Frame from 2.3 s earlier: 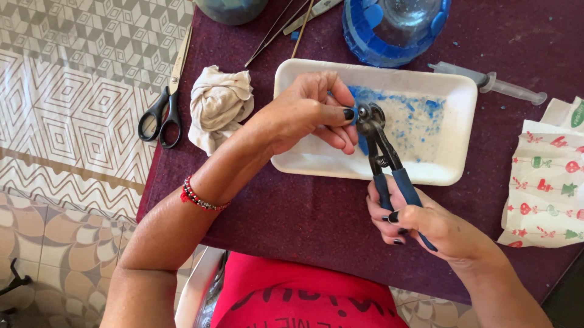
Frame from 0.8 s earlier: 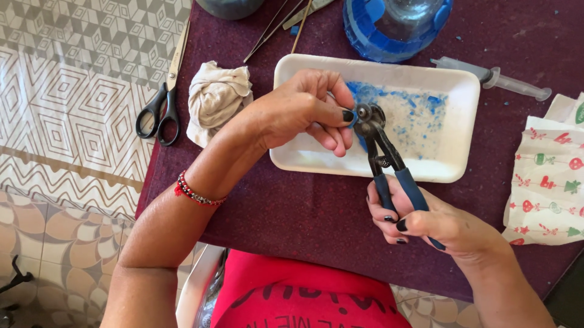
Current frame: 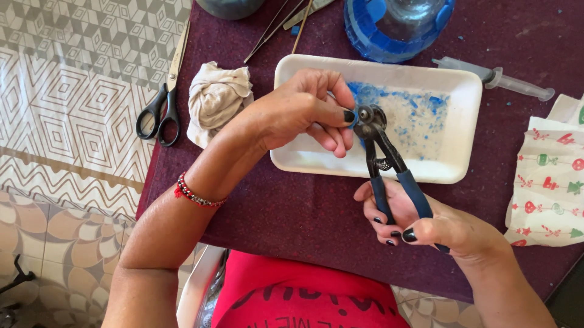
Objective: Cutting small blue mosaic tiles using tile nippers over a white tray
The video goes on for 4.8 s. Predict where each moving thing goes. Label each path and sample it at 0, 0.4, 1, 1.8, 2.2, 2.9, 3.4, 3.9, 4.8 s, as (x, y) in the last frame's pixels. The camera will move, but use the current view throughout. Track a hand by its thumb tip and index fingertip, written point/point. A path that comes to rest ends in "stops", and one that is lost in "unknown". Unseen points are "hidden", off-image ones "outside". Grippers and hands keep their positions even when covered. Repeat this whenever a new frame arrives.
black tile nippers with blue handles: (386, 163) (387, 163) (394, 164) (398, 154) (396, 154) (390, 159) (389, 161) (388, 163) (393, 162)
small blue mosaic tile: (354, 118) (355, 118) (356, 119) (356, 106) (357, 106) (358, 112) (357, 115) stops
left hand: (345, 125)/(350, 108) (346, 126)/(350, 109) (352, 122)/(351, 110) (355, 108)/(356, 104) (352, 108)/(357, 101) (350, 117)/(354, 103) (349, 119)/(355, 107) (346, 121)/(356, 111) (352, 119)/(351, 108)
right hand: (412, 234)/(359, 205) (406, 229)/(374, 213) (410, 225)/(389, 206) (422, 213)/(383, 194) (420, 213)/(381, 195) (410, 218)/(377, 202) (410, 220)/(375, 205) (407, 219)/(374, 206) (421, 217)/(382, 209)

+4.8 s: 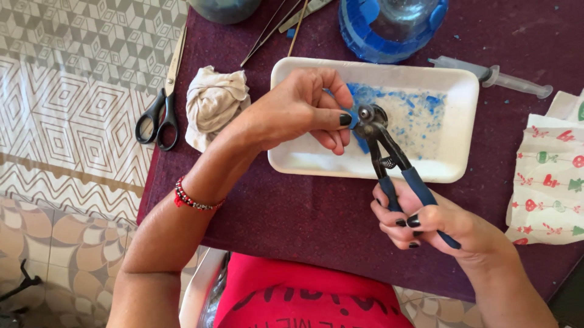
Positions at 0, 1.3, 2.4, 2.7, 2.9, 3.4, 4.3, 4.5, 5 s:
left hand: (349, 120)/(348, 108) (343, 126)/(347, 113) (352, 121)/(355, 112) (353, 120)/(353, 112) (352, 119)/(353, 112) (351, 123)/(352, 115) (351, 117)/(354, 101) stops
right hand: (418, 217)/(381, 209) (406, 231)/(377, 214) (411, 228)/(372, 211) (408, 233)/(368, 212) (408, 236)/(370, 214) (396, 225)/(380, 214) (406, 230)/(369, 205) (407, 230)/(370, 205) (400, 232)/(371, 209)

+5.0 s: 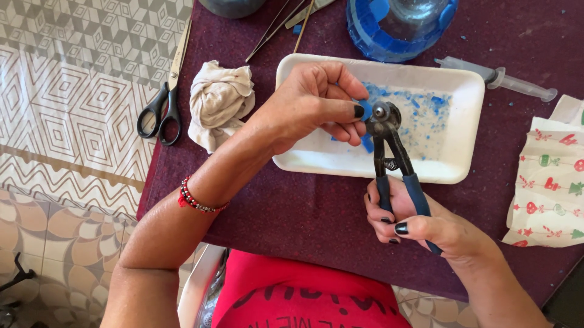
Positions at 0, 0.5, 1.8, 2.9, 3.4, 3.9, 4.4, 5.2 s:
small blue mosaic tile: (366, 110) (364, 111) (364, 112) (365, 112) (364, 96) (368, 112) stops
left hand: (357, 116)/(361, 98) (357, 117)/(363, 101) (361, 115)/(363, 104) (358, 117)/(363, 102) (360, 100)/(369, 88) (366, 115)/(359, 102) (362, 118)/(358, 105) (361, 123)/(358, 106)
right hand: (403, 232)/(374, 208) (406, 230)/(380, 209) (406, 231)/(373, 210) (398, 224)/(383, 211) (406, 219)/(382, 201) (408, 227)/(375, 205) (401, 225)/(378, 207) (403, 228)/(378, 211)

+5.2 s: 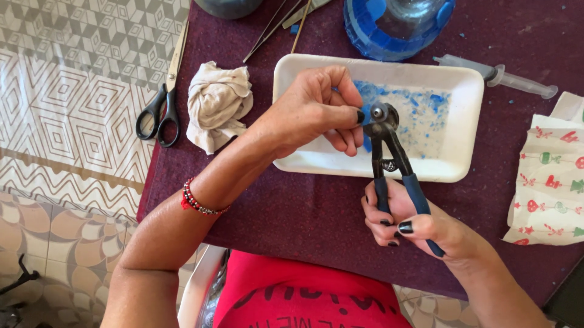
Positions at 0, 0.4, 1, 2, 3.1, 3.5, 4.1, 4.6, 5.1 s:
black tile nippers with blue handles: (390, 164) (389, 164) (407, 154) (395, 161) (394, 164) (392, 163) (398, 160) (428, 148) (425, 148)
small blue mosaic tile: (366, 115) (366, 119) (366, 98) (370, 108) (370, 111) (370, 111) (371, 107) (374, 83) (368, 79)
left hand: (359, 122)/(356, 105) (360, 123)/(358, 112) (364, 107)/(369, 93) (363, 116)/(359, 102) (360, 119)/(361, 102) (361, 119)/(362, 103) (368, 112)/(366, 100) (358, 114)/(381, 72) (363, 83)/(367, 60)
right hand: (401, 228)/(377, 210) (397, 225)/(379, 209) (409, 223)/(373, 191) (407, 229)/(372, 203) (405, 232)/(370, 207) (403, 231)/(370, 205) (407, 223)/(384, 207) (433, 218)/(401, 194) (429, 218)/(400, 193)

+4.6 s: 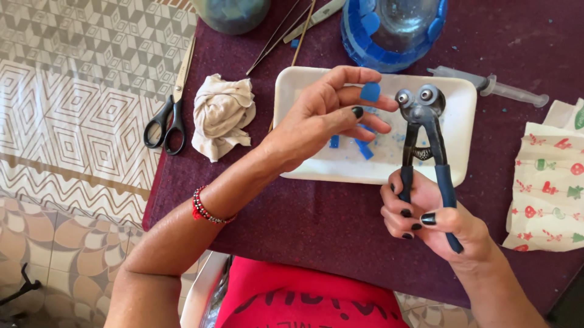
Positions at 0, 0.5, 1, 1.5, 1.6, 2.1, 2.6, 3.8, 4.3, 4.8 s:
black tile nippers with blue handles: (423, 153) (421, 153) (413, 170) (371, 150) stops
small blue mosaic tile: (370, 92) (365, 88) (347, 76) (353, 80) (353, 84) (365, 60) (389, 42) (379, 42) (385, 40) (374, 60)
left hand: (356, 121)/(377, 81) (360, 92)/(363, 70) (341, 86)/(348, 73) (348, 82)/(351, 74) (350, 83)/(346, 71) (364, 60)/(357, 55) (382, 38)/(381, 39) (349, 56)/(354, 30) (379, 41)/(391, 13) (404, 38)/(395, 44)
right hand: (428, 219)/(398, 197) (425, 221)/(398, 197) (390, 211)/(416, 162) (377, 191)/(397, 137) (371, 193)/(391, 137) (361, 202)/(390, 137) (373, 177)/(386, 136) (391, 101)/(389, 54) (370, 174)/(397, 110) (383, 210)/(401, 126)

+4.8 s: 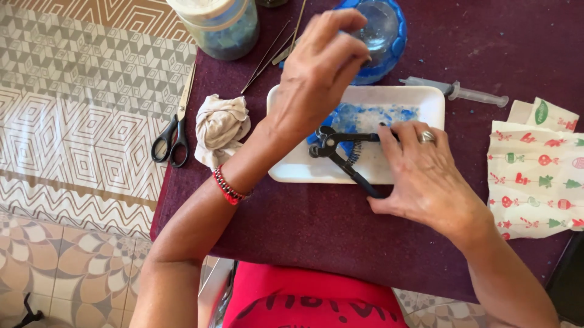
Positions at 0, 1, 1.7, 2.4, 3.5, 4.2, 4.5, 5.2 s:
black tile nippers with blue handles: (354, 152) (387, 155) (375, 164) (375, 165) (377, 167) stops
small blue mosaic tile: (348, 71) (335, 102) (346, 123) (346, 123) (346, 127) (345, 128) (345, 128) (345, 135)
left hand: (367, 51)/(360, 57) (334, 101)/(344, 99) (344, 126)/(344, 118) (344, 126)/(345, 119) (345, 129)/(347, 123) (343, 131)/(342, 122) (344, 131)/(341, 123) (343, 138)/(341, 132)
right hand: (372, 206)/(380, 128) (391, 193)/(373, 191) (380, 205)/(359, 193) (374, 204)/(360, 195) (376, 205)/(364, 202) (380, 202)/(370, 204) (380, 202)/(372, 204) (381, 206)/(374, 209)

